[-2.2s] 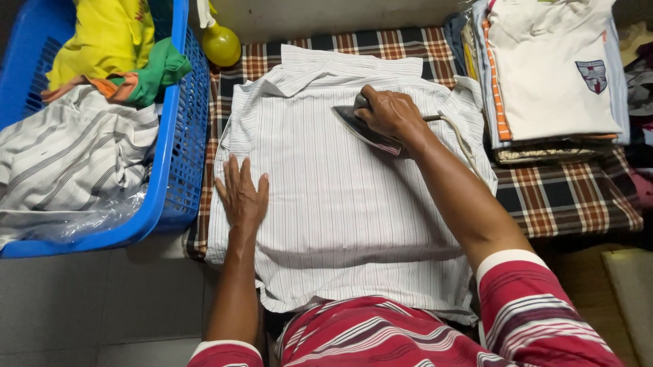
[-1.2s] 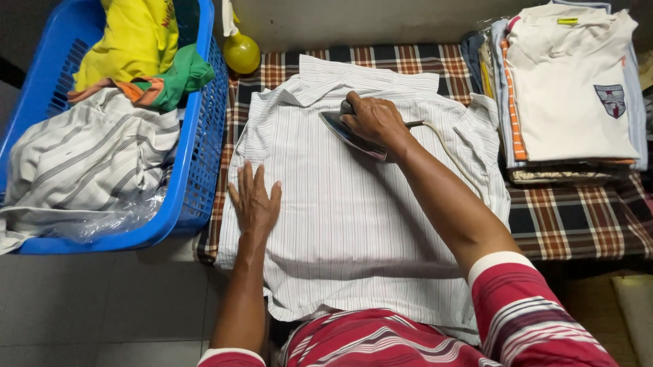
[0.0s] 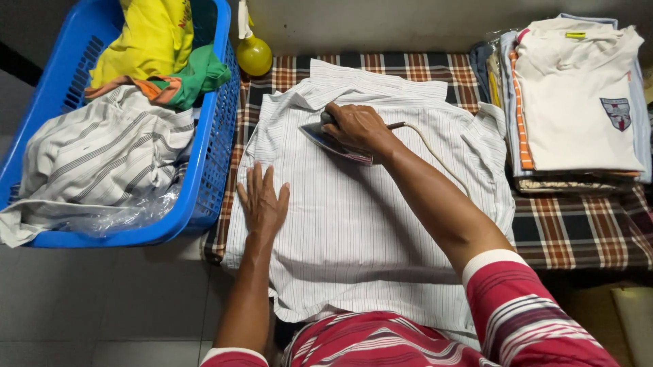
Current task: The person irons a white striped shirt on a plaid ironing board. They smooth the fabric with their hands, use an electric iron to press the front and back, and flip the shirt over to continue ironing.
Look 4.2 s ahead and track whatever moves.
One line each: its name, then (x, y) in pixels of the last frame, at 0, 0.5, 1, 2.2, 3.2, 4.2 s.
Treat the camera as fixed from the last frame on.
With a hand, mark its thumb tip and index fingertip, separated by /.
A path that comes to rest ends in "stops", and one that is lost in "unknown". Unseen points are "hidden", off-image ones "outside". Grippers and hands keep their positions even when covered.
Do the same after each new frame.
dark electric iron: (339, 140) (332, 134) (330, 134) (332, 170) (339, 164) (342, 164)
white pinstriped shirt: (368, 197) (368, 197) (368, 197) (378, 196) (382, 197) (384, 196)
left hand: (288, 186)/(271, 169) (287, 186)/(270, 169) (286, 186)/(270, 170) (260, 159)/(251, 150) (271, 155)/(261, 151) (291, 163)/(277, 158)
right hand: (326, 126)/(330, 117) (319, 117)/(326, 108) (313, 116)/(322, 106) (319, 165)/(321, 154) (322, 150)/(332, 142) (322, 149)/(332, 141)

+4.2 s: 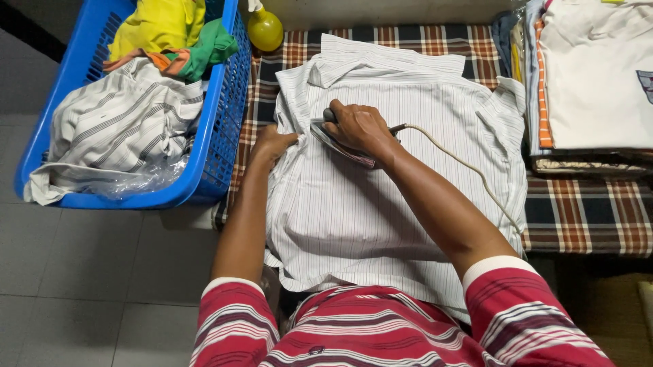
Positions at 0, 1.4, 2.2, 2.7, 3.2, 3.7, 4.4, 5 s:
dark electric iron: (347, 141) (346, 137) (356, 140) (347, 139) (345, 140) (342, 125) (331, 167) (361, 206)
left hand: (298, 139)/(285, 134) (290, 130)/(282, 134) (269, 121)/(258, 111) (273, 114)/(268, 104) (298, 79)/(294, 65) (291, 144)/(272, 112) (272, 157)/(263, 136) (326, 157)/(324, 145)
right hand: (326, 125)/(337, 117) (330, 123)/(336, 116) (339, 125)/(346, 118) (330, 125)/(338, 117) (327, 131)/(334, 122) (325, 109)/(333, 100) (315, 165)/(315, 151) (349, 206)/(349, 194)

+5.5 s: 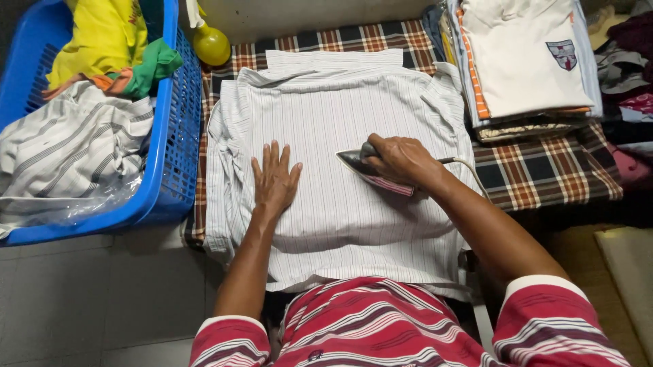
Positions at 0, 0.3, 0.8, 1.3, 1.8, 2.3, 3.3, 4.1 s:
dark electric iron: (381, 169) (408, 148) (414, 143) (413, 129) (412, 118) (409, 106) (415, 114) (365, 110)
white pinstriped shirt: (344, 173) (344, 173) (341, 171) (328, 167) (339, 159) (336, 167) stops
left hand: (301, 164)/(287, 148) (300, 164)/(288, 148) (371, 89)/(373, 82) (407, 80)/(413, 78) (389, 77)/(385, 76) (287, 118)/(271, 106) (280, 119)/(269, 108) (290, 111)/(280, 99)
right hand: (370, 161)/(375, 151) (400, 128)/(412, 122) (406, 125)/(417, 121) (403, 113)/(413, 111) (409, 95)/(419, 96) (408, 81)/(420, 78) (410, 90)/(424, 87) (349, 96)/(356, 87)

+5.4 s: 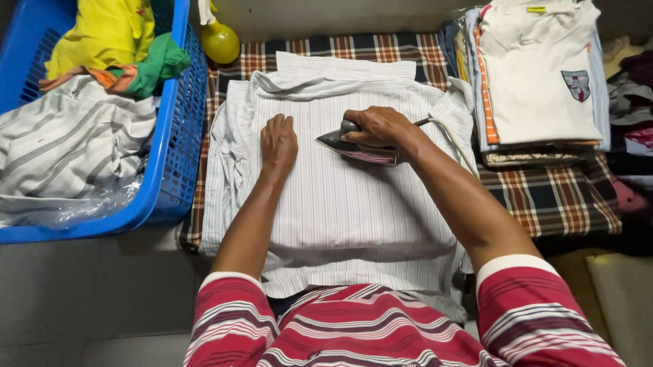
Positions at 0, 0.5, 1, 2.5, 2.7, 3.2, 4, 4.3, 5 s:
dark electric iron: (358, 145) (370, 194) (387, 214) (370, 151) (353, 139) (318, 125) (290, 125) (291, 139) (293, 191)
left hand: (289, 130)/(292, 124) (286, 177)/(275, 162) (284, 180)/(272, 163) (248, 174)/(225, 158) (241, 172)/(227, 162) (234, 172)/(229, 168) stops
right hand: (346, 138)/(349, 129) (362, 193)/(360, 185) (382, 215)/(384, 206) (357, 138)/(366, 129) (339, 126)/(348, 117) (301, 114)/(308, 102) (273, 116)/(279, 105) (272, 131)/(278, 120) (278, 193)/(278, 179)

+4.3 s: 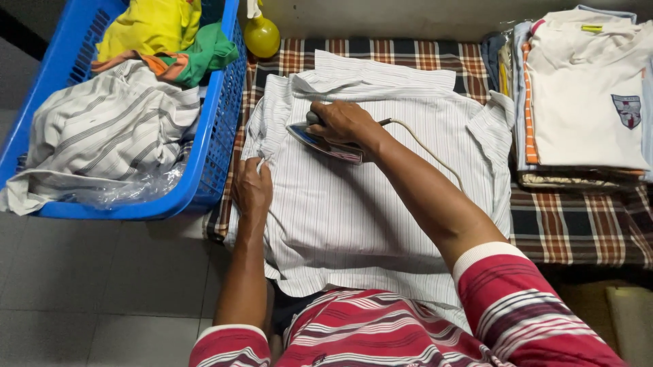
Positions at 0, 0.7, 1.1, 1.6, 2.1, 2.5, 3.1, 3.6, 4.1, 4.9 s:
dark electric iron: (326, 138) (326, 190) (337, 223) (393, 234) (430, 206) (441, 185) (451, 160) (444, 145) (441, 139) (447, 139)
left hand: (265, 165)/(259, 162) (264, 167)/(260, 163) (264, 166)/(261, 162) (333, 180)/(323, 163) (341, 188)/(323, 166) (341, 189)/(323, 167) (331, 164)/(316, 146) stops
right hand: (310, 128)/(315, 118) (312, 190)/(311, 177) (328, 225)/(326, 214) (387, 241)/(384, 226) (424, 200)/(432, 191) (438, 169)/(449, 151) (449, 141)/(460, 123) (446, 125)/(457, 110) (443, 117)/(452, 105) (449, 116)/(460, 109)

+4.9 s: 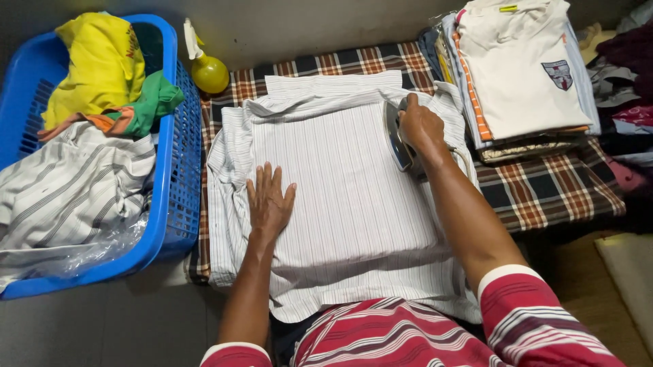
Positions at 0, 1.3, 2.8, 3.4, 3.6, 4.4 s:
dark electric iron: (403, 136) (337, 137) (341, 142) (409, 139) (415, 142) (413, 159)
left hand: (295, 185)/(279, 170) (294, 186)/(279, 171) (294, 182)/(278, 166) (299, 141)/(281, 129) (298, 141)/(281, 129) (292, 169)/(279, 154)
right hand: (399, 114)/(408, 106) (326, 125)/(325, 111) (326, 126)/(332, 117) (401, 116)/(412, 113) (409, 118)/(421, 115) (398, 145)/(406, 136)

